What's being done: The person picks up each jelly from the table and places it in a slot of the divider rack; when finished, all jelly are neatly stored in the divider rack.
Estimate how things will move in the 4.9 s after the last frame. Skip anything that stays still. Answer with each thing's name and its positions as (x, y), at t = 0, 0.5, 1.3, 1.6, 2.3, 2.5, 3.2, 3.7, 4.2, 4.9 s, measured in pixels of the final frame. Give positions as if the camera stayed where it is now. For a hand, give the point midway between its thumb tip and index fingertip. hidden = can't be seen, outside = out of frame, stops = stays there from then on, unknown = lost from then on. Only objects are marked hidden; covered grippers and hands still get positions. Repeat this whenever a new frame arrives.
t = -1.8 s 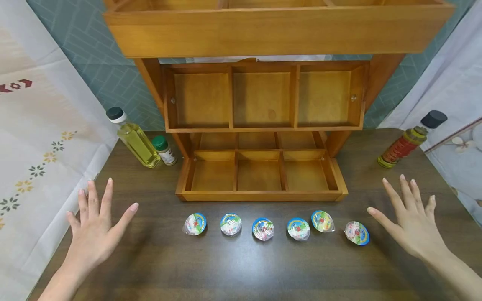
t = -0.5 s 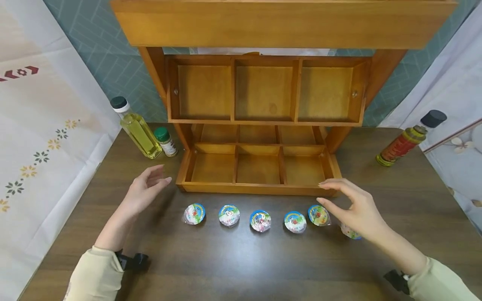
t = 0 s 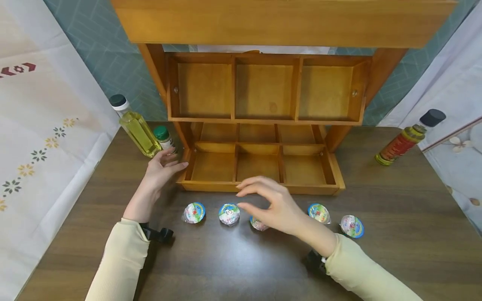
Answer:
white and blue lidded jelly cup: (194, 212) (194, 212) (192, 215) (192, 215) (213, 206) (217, 201) (204, 158) stops
right hand: (236, 201) (180, 220) (182, 217) (185, 215) (202, 209) (206, 204) (198, 160) stops

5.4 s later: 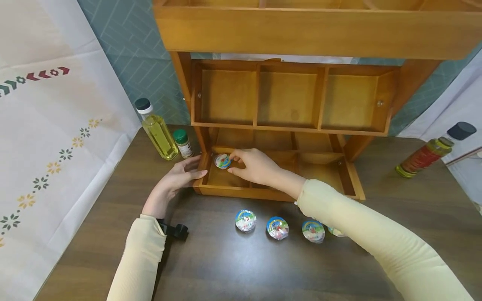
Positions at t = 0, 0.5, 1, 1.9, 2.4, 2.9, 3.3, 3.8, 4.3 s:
white and blue lidded jelly cup: (246, 221) (246, 221) (246, 221) (245, 221) (243, 215) (242, 187) (238, 171) (233, 171) (232, 175)
right hand: (226, 165) (239, 193) (242, 218) (237, 223) (234, 213) (232, 188) (229, 171) (225, 173) (227, 176)

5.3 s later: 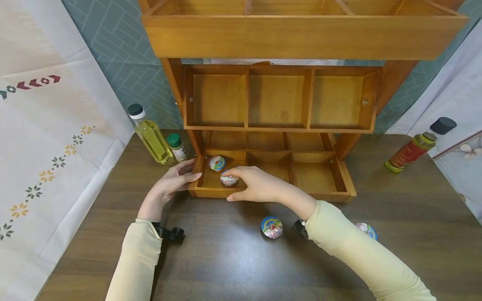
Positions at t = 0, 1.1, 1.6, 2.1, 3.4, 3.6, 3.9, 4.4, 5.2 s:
purple and blue lidded jelly cup: (272, 227) (272, 227) (272, 227) (272, 225) (269, 168) (267, 162) (262, 159) (256, 164) (257, 165)
right hand: (223, 188) (269, 227) (268, 229) (268, 226) (265, 171) (263, 165) (258, 162) (253, 166) (261, 161)

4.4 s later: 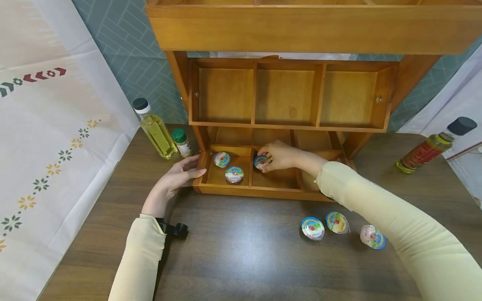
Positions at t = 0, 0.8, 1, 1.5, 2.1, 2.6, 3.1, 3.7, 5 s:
white and blue lidded jelly cup: (313, 228) (313, 228) (313, 228) (313, 228) (313, 228) (314, 229) (314, 230) (313, 230) (288, 172)
right hand: (258, 163) (266, 159) (275, 161) (292, 188) (304, 227) (304, 230) (305, 232) (305, 233) (280, 176)

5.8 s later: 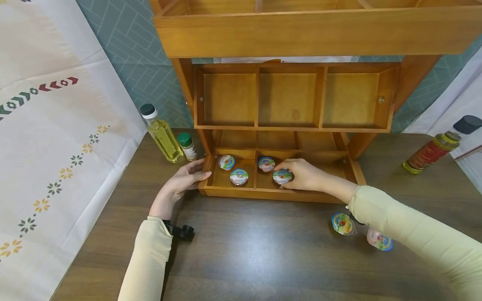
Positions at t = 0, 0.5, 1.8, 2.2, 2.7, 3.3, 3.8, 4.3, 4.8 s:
yellow and blue lidded jelly cup: (343, 224) (343, 224) (343, 224) (343, 224) (343, 223) (343, 223) (343, 219) (338, 203) (334, 173)
right hand: (276, 179) (280, 176) (340, 217) (342, 227) (338, 226) (337, 226) (337, 221) (333, 205) (330, 174)

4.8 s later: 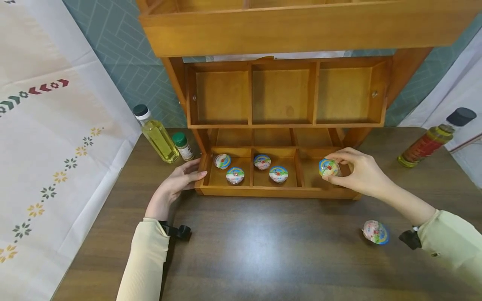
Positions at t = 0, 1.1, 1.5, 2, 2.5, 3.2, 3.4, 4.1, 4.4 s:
yellow and blue lidded jelly cup: (329, 169) (310, 162) stops
pink and blue lidded jelly cup: (375, 232) (375, 232) (375, 232) (375, 232) (375, 232) (375, 232) (376, 234) (372, 221) (366, 206)
right hand: (326, 170) (305, 162) (308, 162) (328, 174) (355, 203) (363, 233) (366, 235) (364, 224) (358, 210)

